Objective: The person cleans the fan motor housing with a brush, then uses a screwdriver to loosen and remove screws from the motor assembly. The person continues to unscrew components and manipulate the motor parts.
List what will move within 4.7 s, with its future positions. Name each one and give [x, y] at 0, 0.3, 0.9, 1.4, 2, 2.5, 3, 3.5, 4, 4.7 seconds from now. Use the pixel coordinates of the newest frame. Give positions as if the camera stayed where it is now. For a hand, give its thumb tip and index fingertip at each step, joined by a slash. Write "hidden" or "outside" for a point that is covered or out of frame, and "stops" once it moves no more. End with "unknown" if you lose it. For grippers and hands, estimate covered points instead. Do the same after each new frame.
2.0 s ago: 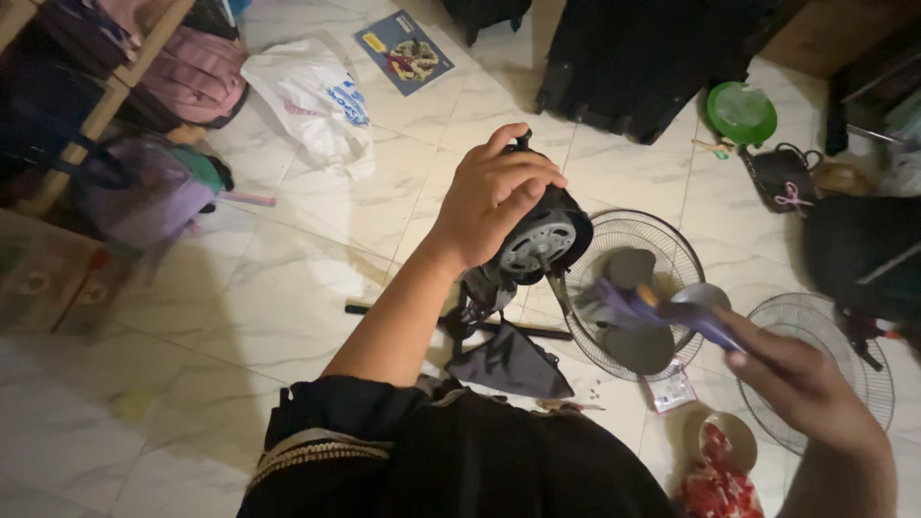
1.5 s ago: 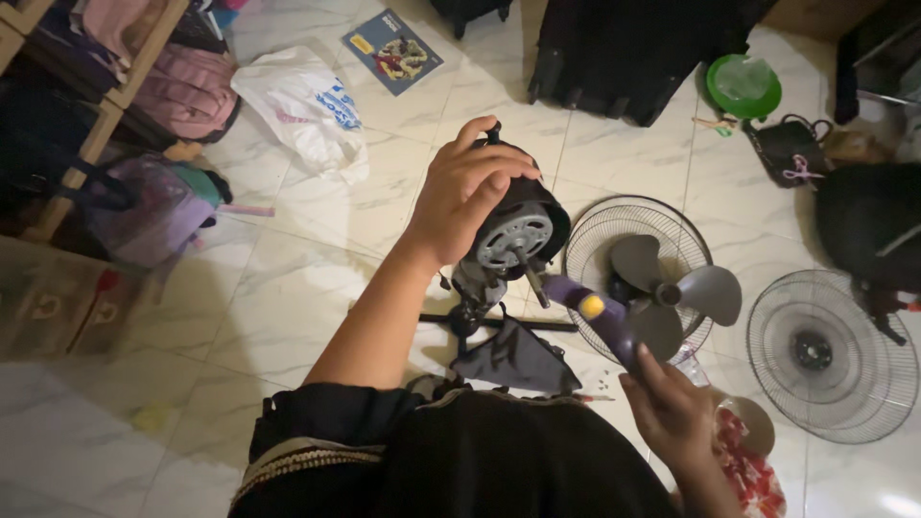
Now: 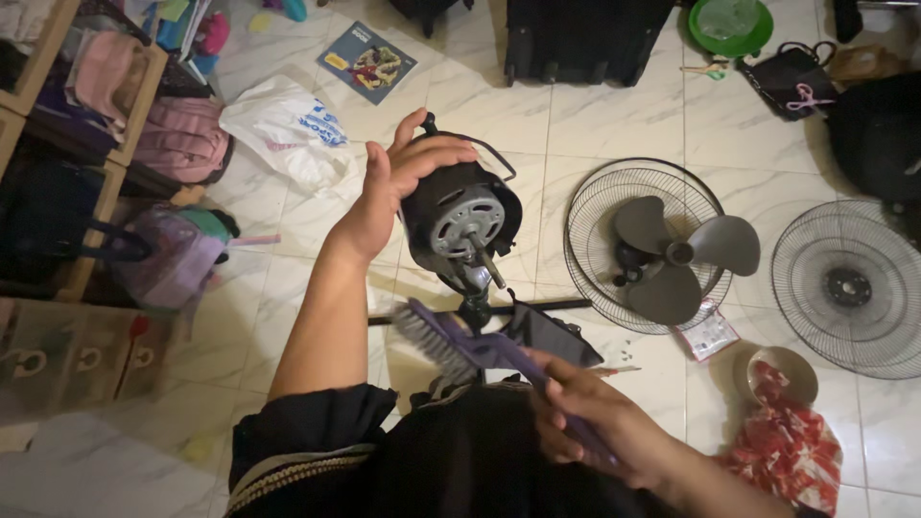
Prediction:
purple scrub brush: [497, 353] [494, 331] [473, 335] [476, 336] [474, 318] [465, 300] [481, 316] [496, 325] [561, 327] [579, 310]
left hand: [372, 146]/[472, 163] [372, 148]/[468, 162] [372, 141]/[469, 159] [376, 145]/[471, 159] [379, 142]/[470, 160] [382, 147]/[471, 158] [393, 159]/[471, 166] [397, 163]/[469, 168] [403, 160]/[470, 169] [412, 162]/[474, 165]
right hand: [553, 384]/[511, 356] [527, 392]/[499, 375] [479, 404]/[462, 371] [480, 412]/[464, 366] [481, 393]/[480, 355] [483, 379]/[482, 344] [498, 397]/[498, 372] [515, 410]/[528, 390] [582, 403]/[588, 381] [598, 370]/[626, 349]

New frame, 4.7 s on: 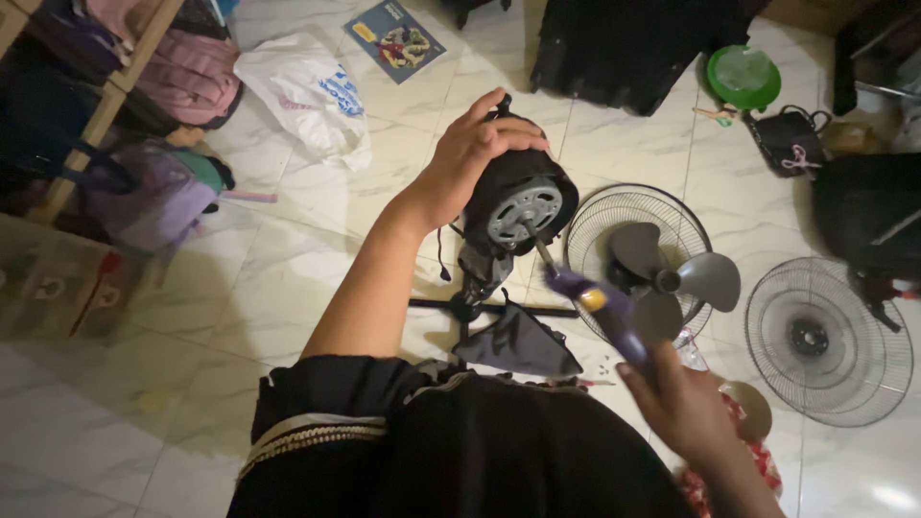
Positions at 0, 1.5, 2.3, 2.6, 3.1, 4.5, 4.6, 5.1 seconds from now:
purple scrub brush: [604, 309] [578, 292] [618, 311] [555, 307] [541, 301] [579, 257] [586, 276] [628, 291]
left hand: [496, 133]/[540, 148] [502, 142]/[548, 151] [496, 137]/[540, 146] [497, 137]/[544, 149] [472, 133]/[539, 150] [471, 136]/[533, 151] [472, 134]/[532, 151] [462, 135]/[529, 150]
right hand: [617, 370]/[646, 354] [604, 342]/[624, 321] [639, 370]/[660, 347] [572, 372]/[585, 312] [559, 382]/[568, 333] [594, 305]/[606, 269] [596, 320]/[611, 283] [636, 348]/[654, 306]

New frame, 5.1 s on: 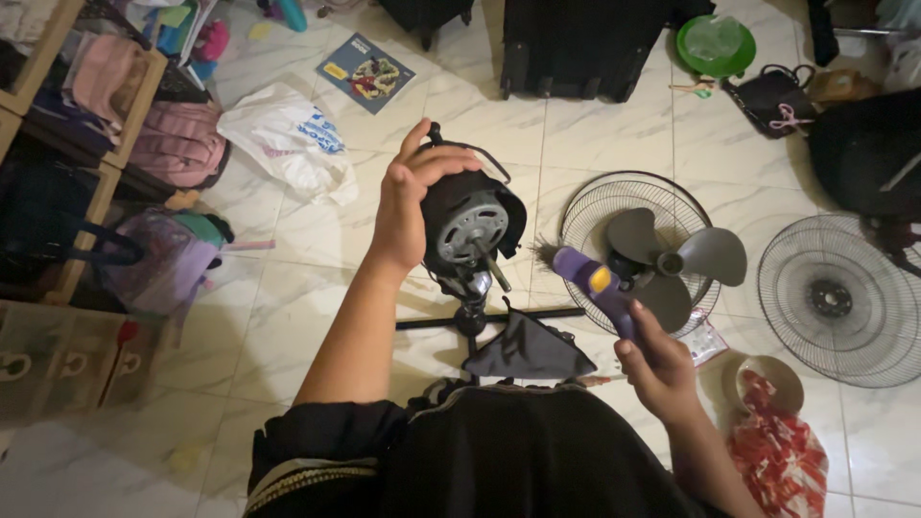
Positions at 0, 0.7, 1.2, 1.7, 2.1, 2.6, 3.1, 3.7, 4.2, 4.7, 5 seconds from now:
purple scrub brush: [604, 291] [561, 234] [575, 228] [578, 229] [609, 271] [595, 309] [539, 284] [575, 270] [558, 295] [552, 273] [564, 276]
left hand: [396, 169]/[474, 171] [393, 160]/[477, 165] [405, 159]/[479, 170] [421, 161]/[483, 173] [420, 170]/[482, 176] [402, 159]/[478, 177] [397, 160]/[473, 178] [396, 165]/[472, 174] stops
right hand: [620, 346]/[633, 303] [584, 281]/[575, 261] [603, 272]/[595, 242] [608, 288]/[608, 243] [628, 333]/[644, 286] [616, 369]/[627, 325] [567, 346]/[569, 303] [588, 322]/[602, 281] [576, 342]/[587, 304] [567, 320]/[580, 285] [581, 333]/[593, 295]

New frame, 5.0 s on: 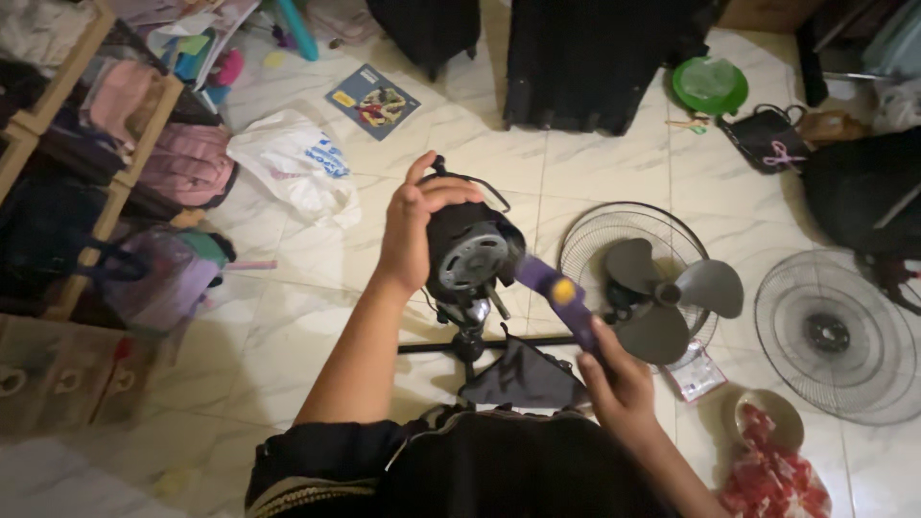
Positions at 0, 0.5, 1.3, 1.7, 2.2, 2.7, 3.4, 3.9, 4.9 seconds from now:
purple scrub brush: [567, 301] [563, 314] [553, 293] [607, 322] [591, 378] [502, 355] [488, 322] [501, 331] [587, 316]
left hand: [408, 193]/[476, 205] [409, 187]/[476, 206] [424, 185]/[484, 198] [421, 190]/[479, 200] [440, 190]/[496, 199] [424, 188]/[489, 201] stops
right hand: [583, 358]/[595, 320] [577, 364]/[587, 328] [571, 351]/[578, 313] [628, 376]/[636, 335] [596, 465]/[588, 435] [513, 401]/[504, 392] [496, 368]/[488, 377] [511, 373]/[508, 381] [599, 356]/[611, 346]

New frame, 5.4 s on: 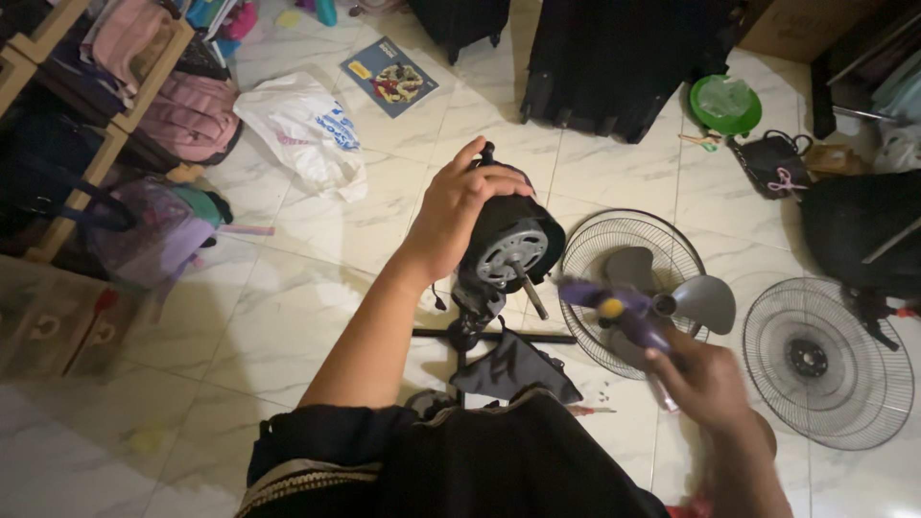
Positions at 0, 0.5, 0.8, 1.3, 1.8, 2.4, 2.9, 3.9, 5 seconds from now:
purple scrub brush: [622, 314] [573, 309] [604, 322] [602, 324] [586, 309] [594, 293] [578, 258] [556, 305] [596, 342]
left hand: [480, 179]/[522, 194] [475, 190]/[518, 195] [481, 193]/[520, 200] [480, 193]/[519, 200] [480, 189]/[517, 199] [476, 190]/[516, 195] [480, 187]/[521, 191] [500, 197]/[523, 196] [464, 182]/[508, 195]
right hand: [651, 355]/[655, 331] [589, 359]/[595, 319] [619, 374]/[626, 335] [609, 374]/[620, 336] [603, 348]/[608, 311] [603, 338]/[611, 300] [593, 312]/[601, 276] [558, 348]/[574, 311] [612, 388]/[609, 348]

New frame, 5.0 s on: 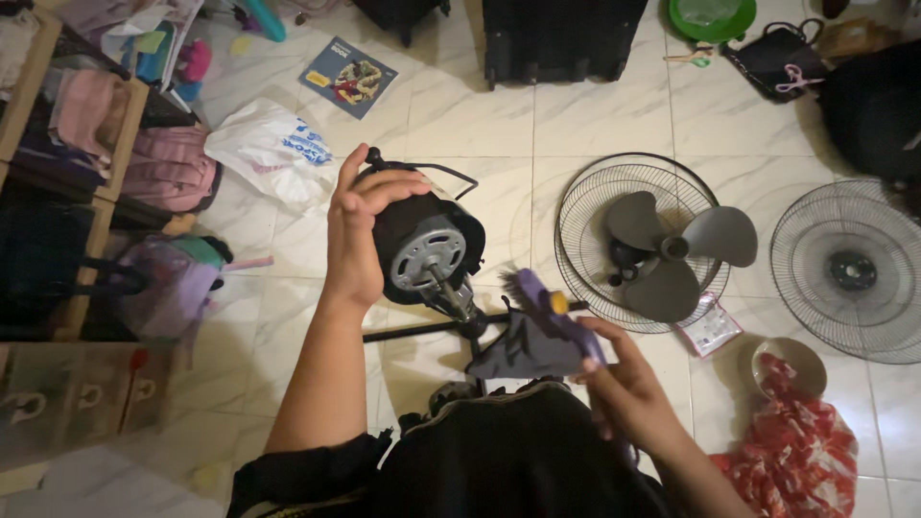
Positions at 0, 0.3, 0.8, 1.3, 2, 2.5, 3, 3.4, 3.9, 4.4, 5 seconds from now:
purple scrub brush: [567, 319] [511, 312] [507, 285] [503, 299] [617, 311] [482, 334] [509, 333] [568, 325] [577, 289] [559, 298] [644, 312]
left hand: [347, 199]/[425, 194] [345, 205]/[425, 198] [354, 215]/[424, 198] [353, 217]/[425, 202] [355, 221]/[425, 206] [363, 215]/[430, 204] [364, 223]/[428, 205] [365, 219]/[429, 202] [370, 220]/[431, 207] [377, 212]/[435, 201] [385, 209]/[439, 199]
right hand: [587, 366]/[582, 323] [513, 345]/[519, 311] [503, 326]/[514, 283] [498, 348]/[512, 300] [608, 364]/[615, 304] [494, 384]/[490, 331] [524, 370]/[511, 328] [578, 376]/[574, 330] [578, 338]/[580, 290] [572, 343]/[565, 297] [651, 359]/[662, 311]

